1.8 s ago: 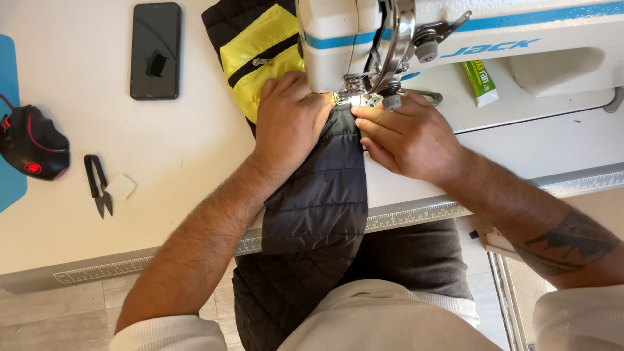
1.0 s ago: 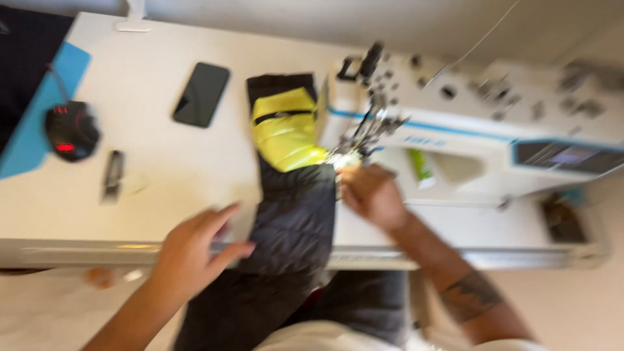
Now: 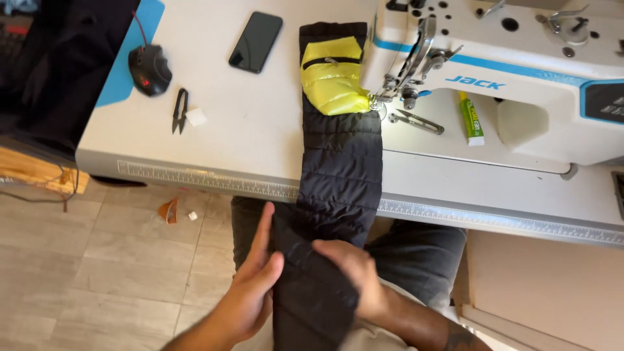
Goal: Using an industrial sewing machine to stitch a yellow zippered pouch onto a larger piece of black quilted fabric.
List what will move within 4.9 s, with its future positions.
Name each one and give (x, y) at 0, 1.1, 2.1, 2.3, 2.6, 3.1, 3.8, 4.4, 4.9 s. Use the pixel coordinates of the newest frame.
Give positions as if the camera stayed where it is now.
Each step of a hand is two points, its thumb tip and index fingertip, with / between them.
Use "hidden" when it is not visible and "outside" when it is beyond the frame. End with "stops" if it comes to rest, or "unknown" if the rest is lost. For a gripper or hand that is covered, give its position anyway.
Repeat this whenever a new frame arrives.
black quilted fabric: (336, 190) (380, 153) (401, 137) (396, 138) (391, 140) (393, 140) (396, 145) (393, 136) (385, 139)
yellow zippered pouch: (333, 76) (331, 84) (329, 130) (326, 132) (328, 133) (333, 128) (342, 105) (348, 114) (342, 117)
silver metal thread snips: (417, 121) (417, 121) hidden hidden hidden hidden (393, 117) (385, 157) (383, 156)
left hand: (279, 255)/(271, 207) (381, 188)/(386, 181) (448, 151)/(432, 133) (456, 158)/(437, 133) (456, 158)/(437, 132) (466, 155)/(460, 132) (372, 134)/(384, 121) (337, 124)/(337, 102) (325, 106)/(332, 94)
right hand: (321, 278)/(319, 248) (413, 228)/(456, 173) (488, 128)/(478, 119) (440, 128)/(427, 112) (417, 113)/(437, 127) (421, 119)/(423, 119) (404, 127)/(411, 133) (391, 144)/(394, 143) (392, 140)/(400, 145)

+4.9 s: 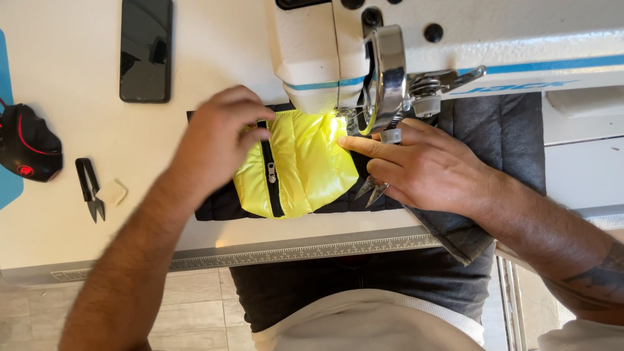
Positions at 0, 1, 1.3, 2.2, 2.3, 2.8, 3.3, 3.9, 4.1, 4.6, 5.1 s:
silver metal thread snips: (372, 189) (371, 192) (371, 192) (368, 187) (368, 188) (367, 188) (389, 140) (358, 124) (356, 123) stops
left hand: (271, 135)/(276, 116) (320, 125)/(325, 103) (336, 126)/(316, 92) (331, 206)/(322, 119) (315, 175)/(321, 121) (328, 190)/(331, 127) (328, 186)/(326, 126) (327, 186)/(325, 127) (328, 186)/(326, 126) (326, 187)/(326, 128) (323, 183)/(323, 129)
right hand: (381, 166)/(393, 174) (378, 160)/(396, 178) (377, 165)/(392, 177) (374, 162)/(391, 176) (375, 161)/(392, 177) (373, 160)/(394, 176) (417, 138)/(422, 153) (358, 128)/(377, 101) (357, 126)/(374, 109) (354, 120)/(379, 127) (354, 122)/(373, 121)

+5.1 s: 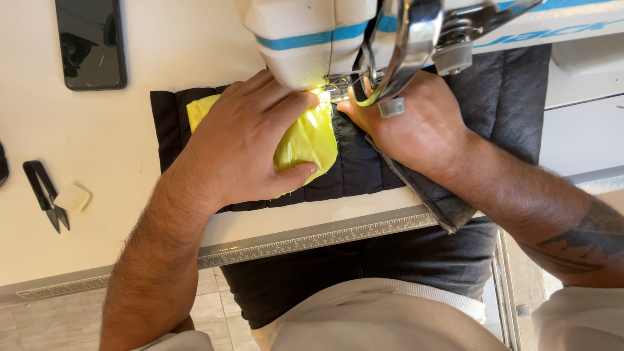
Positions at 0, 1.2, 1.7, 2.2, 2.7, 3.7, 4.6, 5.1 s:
right hand: (343, 96)/(364, 93) (344, 107)/(367, 106) (345, 109)/(365, 108) (342, 95)/(359, 86) (339, 93)/(359, 90) (345, 93)/(376, 110) (339, 102)/(371, 111) (344, 102)/(378, 113)

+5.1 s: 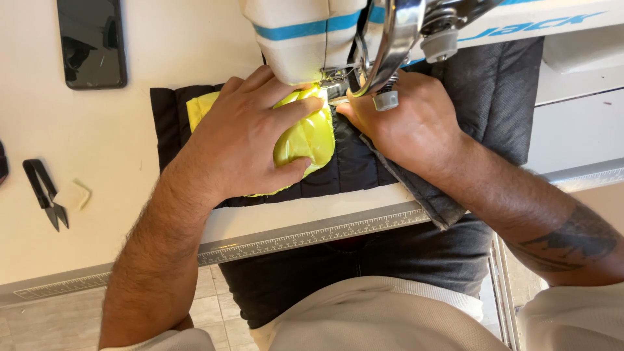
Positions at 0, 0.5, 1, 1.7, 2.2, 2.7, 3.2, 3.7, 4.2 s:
yellow zippered pouch: (284, 137) (284, 137) (284, 138) (270, 125) (269, 123) (269, 122) (269, 124) (270, 125) (262, 124)
silver metal thread snips: (339, 101) (341, 103) (337, 107) (339, 117) (341, 119) (342, 117) (344, 118) (339, 123) hidden
left hand: (304, 164)/(317, 104) (303, 163)/(317, 108) (304, 164)/(317, 108) (301, 165)/(325, 132) (319, 130)/(312, 159) (324, 133)/(316, 161) (326, 137)/(316, 162) (327, 136)/(321, 160) (321, 141)/(316, 165)
right hand: (339, 99)/(372, 110) (341, 104)/(370, 102) (337, 107)/(372, 115) (340, 116)/(378, 125) (342, 114)/(379, 128) (340, 119)/(368, 111) (342, 115)/(376, 123) (337, 122)/(369, 128) (355, 99)/(411, 111)

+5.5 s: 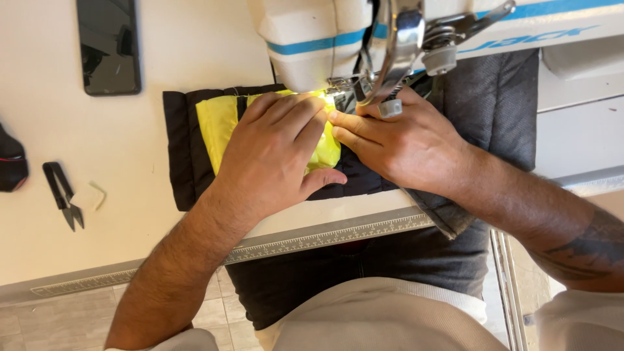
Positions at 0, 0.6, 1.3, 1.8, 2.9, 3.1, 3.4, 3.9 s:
left hand: (347, 182)/(321, 119) (344, 197)/(326, 121) (338, 191)/(327, 123) (331, 185)/(324, 124) stops
right hand: (351, 126)/(343, 123) (359, 128)/(356, 128) (442, 49)/(439, 54) (435, 66)/(444, 93) (347, 109)/(369, 100) (351, 109)/(373, 104) (349, 108)/(371, 105) (345, 110)/(375, 114)

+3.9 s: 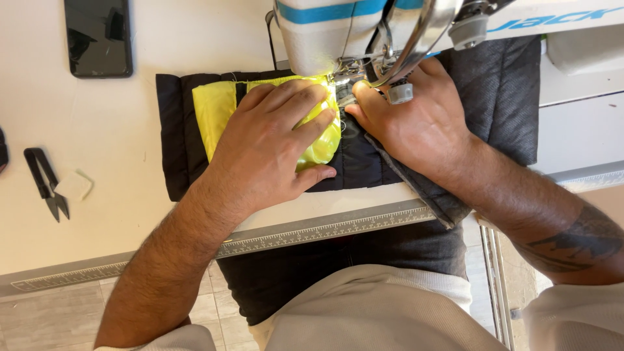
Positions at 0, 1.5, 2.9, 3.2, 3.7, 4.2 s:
silver metal thread snips: (348, 100) hidden hidden (360, 109) (368, 108) (367, 108)
right hand: (347, 100)/(378, 104) (370, 66)/(398, 77) (361, 116)/(340, 107) (360, 132)/(365, 117) (380, 108)/(390, 103) (380, 113)/(392, 101)

